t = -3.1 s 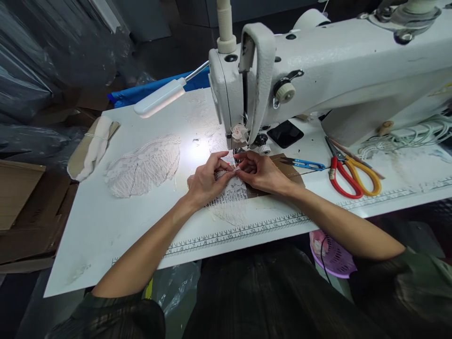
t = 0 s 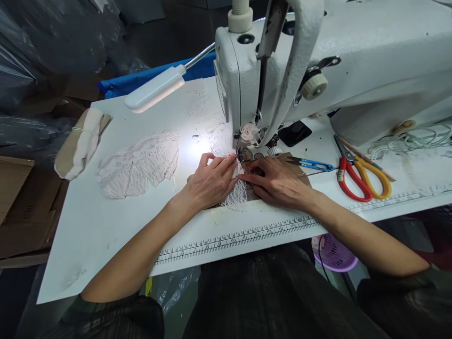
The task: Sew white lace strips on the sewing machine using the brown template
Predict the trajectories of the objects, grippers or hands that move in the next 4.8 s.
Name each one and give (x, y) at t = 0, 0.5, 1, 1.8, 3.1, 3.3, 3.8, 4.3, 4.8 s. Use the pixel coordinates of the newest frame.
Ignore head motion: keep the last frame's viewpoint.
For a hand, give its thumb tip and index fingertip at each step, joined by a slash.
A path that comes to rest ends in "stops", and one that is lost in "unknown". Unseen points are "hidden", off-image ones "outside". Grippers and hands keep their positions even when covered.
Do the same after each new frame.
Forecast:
white lace piece: (236, 185) (236, 183) (234, 182) (236, 184) (228, 173) (234, 175) (234, 175) (232, 165) (234, 167)
left hand: (237, 179)/(239, 167) (237, 177)/(241, 165) (236, 178)/(241, 165) (237, 178)/(241, 172) (224, 160)/(227, 157) (236, 192)/(234, 189) (241, 189)/(239, 182) (232, 181)/(238, 178) (238, 189)/(238, 189)
right hand: (252, 186)/(239, 180) (250, 184)/(238, 178) (250, 185)/(238, 178) (252, 184)/(238, 177) (284, 186)/(269, 176) (275, 190)/(261, 180) (247, 185)/(246, 186) (251, 200)/(236, 196) (254, 203)/(238, 202)

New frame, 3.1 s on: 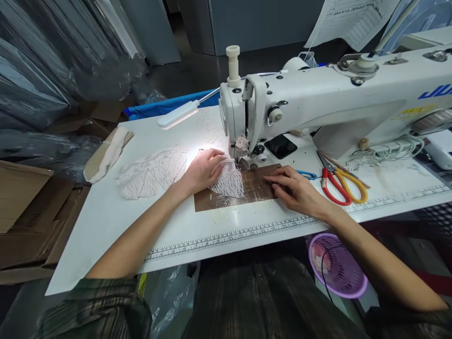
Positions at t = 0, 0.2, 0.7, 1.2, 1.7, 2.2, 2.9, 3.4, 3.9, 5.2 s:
white lace piece: (227, 179) (232, 180) (232, 179) (231, 172) (232, 173) (232, 172) (232, 174) (234, 174) (231, 170) (226, 162)
left hand: (224, 167)/(227, 165) (233, 194)/(232, 192) (237, 190)/(236, 185) (230, 184)/(236, 183) (235, 191)/(235, 192) (237, 191)/(237, 191) (238, 195)/(240, 196) (237, 199)/(239, 199) (239, 202)/(237, 199) (238, 197)/(239, 181)
right hand: (274, 189)/(261, 180) (266, 192)/(254, 184) (242, 188)/(242, 189) (247, 202)/(234, 199) (249, 204)/(235, 203) (250, 177)/(238, 173) (252, 182)/(239, 179) (251, 185)/(238, 183) (249, 187)/(238, 186) (249, 181)/(237, 175)

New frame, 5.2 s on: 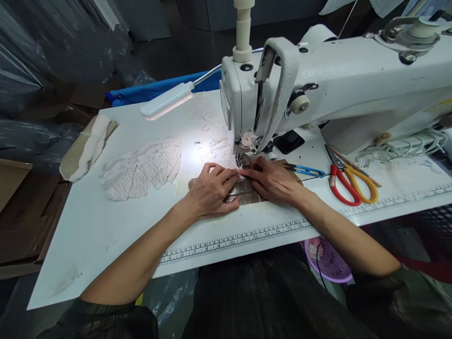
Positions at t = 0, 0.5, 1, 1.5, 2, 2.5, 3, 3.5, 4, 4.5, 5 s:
white lace piece: (226, 158) (225, 156) (225, 158) (224, 155) (223, 151) (221, 148) (217, 147) (227, 152) (221, 149) stops
white lace piece: (142, 169) (142, 169) (142, 169) (142, 169) (142, 169) (142, 169) (142, 169) (142, 169) (145, 172) (146, 175) (238, 217)
left hand: (239, 197)/(241, 180) (239, 197)/(242, 179) (240, 197)/(241, 181) (240, 196)/(241, 177) (240, 193)/(240, 172) (241, 193)/(239, 167) (240, 187)/(234, 155) (233, 179)/(231, 160) (161, 165)/(157, 174) (159, 169)/(160, 182) (249, 206)/(238, 192)
right hand: (251, 179)/(238, 172) (253, 177)/(240, 171) (252, 184)/(237, 178) (251, 182)/(238, 174) (251, 179)/(239, 172) (257, 156)/(254, 166) (255, 172)/(251, 164) (255, 176)/(251, 166) (256, 176)/(251, 167) (256, 176)/(250, 168) (248, 230)/(254, 227)

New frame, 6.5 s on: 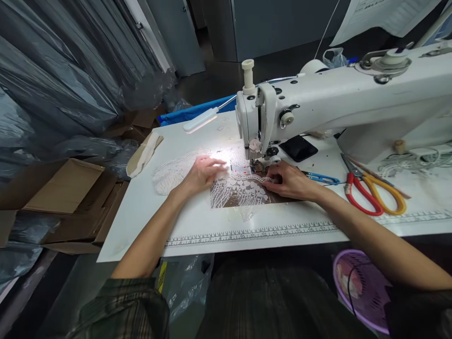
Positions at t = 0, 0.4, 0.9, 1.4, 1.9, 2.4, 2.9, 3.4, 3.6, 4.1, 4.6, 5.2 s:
white lace piece: (242, 189) (263, 185) (245, 194) (239, 193) (241, 194) (241, 192) (239, 193) (238, 192) (238, 192) (237, 194) (238, 190) (237, 188)
left hand: (217, 172)/(227, 171) (251, 202)/(252, 187) (243, 186)/(241, 174) (237, 188)/(233, 178) (238, 190)/(231, 177) (241, 191)/(232, 177) (239, 191)/(231, 175) (239, 189)/(230, 175) (238, 187)/(230, 175) (232, 184)/(229, 178) (251, 199)/(253, 188) (251, 198)/(250, 185)
right hand: (263, 183)/(272, 184) (275, 172)/(278, 174) (248, 182)/(248, 178) (256, 187)/(247, 181) (258, 188)/(246, 183) (261, 189)/(249, 186) (262, 198)/(249, 195) stops

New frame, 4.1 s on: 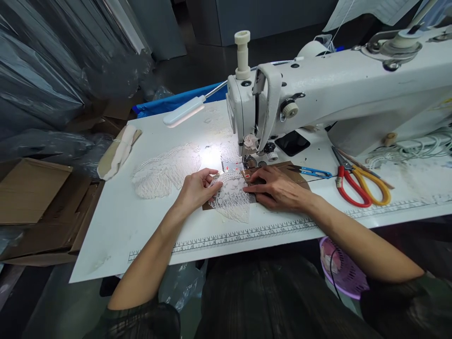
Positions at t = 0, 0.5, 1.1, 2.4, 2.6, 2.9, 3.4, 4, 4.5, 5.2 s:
white lace piece: (230, 195) (231, 191) (231, 190) (240, 191) (241, 192) (242, 188) (241, 185) (241, 184) (243, 181) (244, 179)
left hand: (224, 184)/(221, 176) (246, 198)/(246, 187) (245, 198)/(244, 183) (241, 196)/(241, 180) (242, 195)/(241, 179) (243, 192)/(241, 174) (243, 185)/(246, 171) (245, 185)/(245, 170) (244, 187)/(247, 180) (247, 178)/(245, 169)
right hand: (256, 195)/(243, 194) (255, 196)/(244, 194) (255, 196)/(243, 193) (254, 195)/(244, 192) (254, 195)/(244, 190) (255, 190)/(245, 187) (255, 186)/(245, 183) (255, 186)/(244, 183) (256, 184)/(244, 180) (256, 180)/(247, 172)

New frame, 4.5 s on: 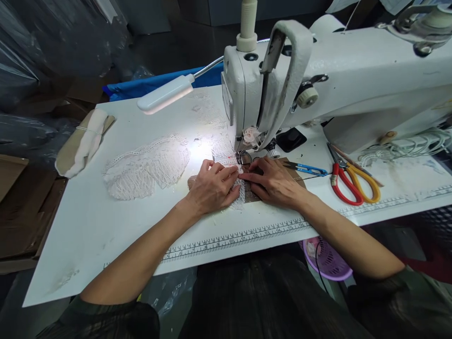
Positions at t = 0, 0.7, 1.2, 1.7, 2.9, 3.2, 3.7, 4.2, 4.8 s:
white lace piece: (237, 179) (238, 177) (233, 176) (236, 173) (232, 166) (234, 165) (232, 167) stops
left hand: (239, 186)/(241, 177) (241, 176)/(239, 166) (226, 170)/(231, 162) (236, 185)/(234, 186) (238, 187)/(240, 190) (238, 186)/(242, 186) (238, 189)/(239, 191) (238, 189)/(240, 193) (242, 201)/(241, 196)
right hand: (251, 182)/(238, 178) (251, 178)/(241, 169) (268, 179)/(253, 170) (253, 195)/(245, 181) (259, 181)/(250, 182) (258, 172)/(251, 171) (255, 178)/(240, 174) (255, 181)/(240, 179) (253, 187)/(240, 184)

